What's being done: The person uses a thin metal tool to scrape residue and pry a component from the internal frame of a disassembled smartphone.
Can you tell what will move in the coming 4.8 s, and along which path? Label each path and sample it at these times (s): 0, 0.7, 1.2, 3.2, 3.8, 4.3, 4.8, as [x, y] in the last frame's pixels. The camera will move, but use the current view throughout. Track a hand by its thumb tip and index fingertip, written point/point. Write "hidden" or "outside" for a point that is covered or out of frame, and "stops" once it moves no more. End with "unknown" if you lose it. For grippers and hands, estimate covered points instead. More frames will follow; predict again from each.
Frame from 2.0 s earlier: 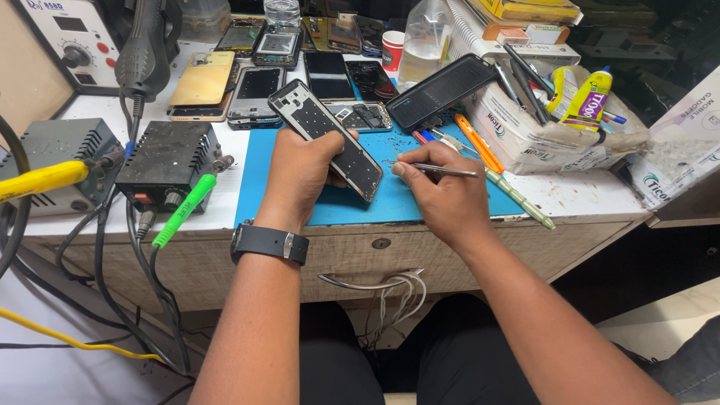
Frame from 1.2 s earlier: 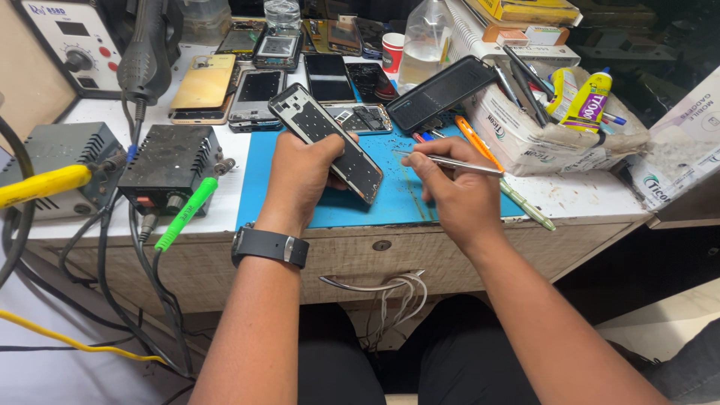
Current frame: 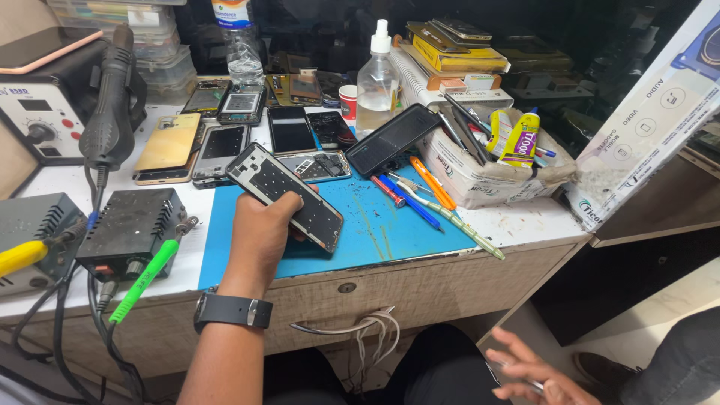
metal tweezers: [520, 378] hidden hidden hidden [398, 209] [393, 213] [393, 216]
left hand: [297, 197]/[312, 191] [299, 199]/[314, 191] [300, 201]/[312, 192] [311, 202]/[312, 188] stops
right hand: [550, 380]/[510, 370] [542, 401]/[503, 395] [554, 400]/[515, 391] [643, 270]/[625, 247] [371, 211]/[368, 209] [365, 219]/[371, 220] [362, 224]/[367, 220]

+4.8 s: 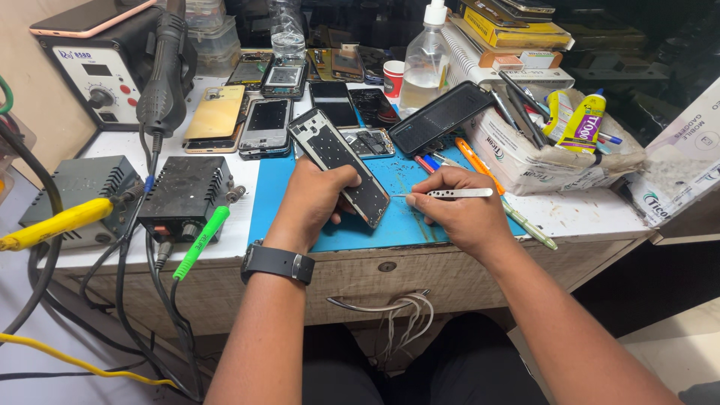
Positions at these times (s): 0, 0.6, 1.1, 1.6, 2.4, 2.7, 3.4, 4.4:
metal tweezers: [443, 194] [456, 186] [453, 195] [449, 201] [450, 199] [449, 202] [443, 209] [442, 212]
left hand: [355, 175]/[354, 173] [355, 176]/[354, 176] [351, 168]/[314, 133] [346, 168]/[311, 133] [346, 170]/[318, 136] [348, 169]/[317, 134] [346, 171]/[312, 135] [348, 173]/[319, 139]
right hand: [410, 200]/[415, 196] [422, 190]/[423, 183] [420, 201]/[425, 201] [416, 208]/[422, 208] [417, 206]/[420, 205] [416, 209]/[422, 209] [410, 212]/[414, 208] [409, 213]/[413, 209]

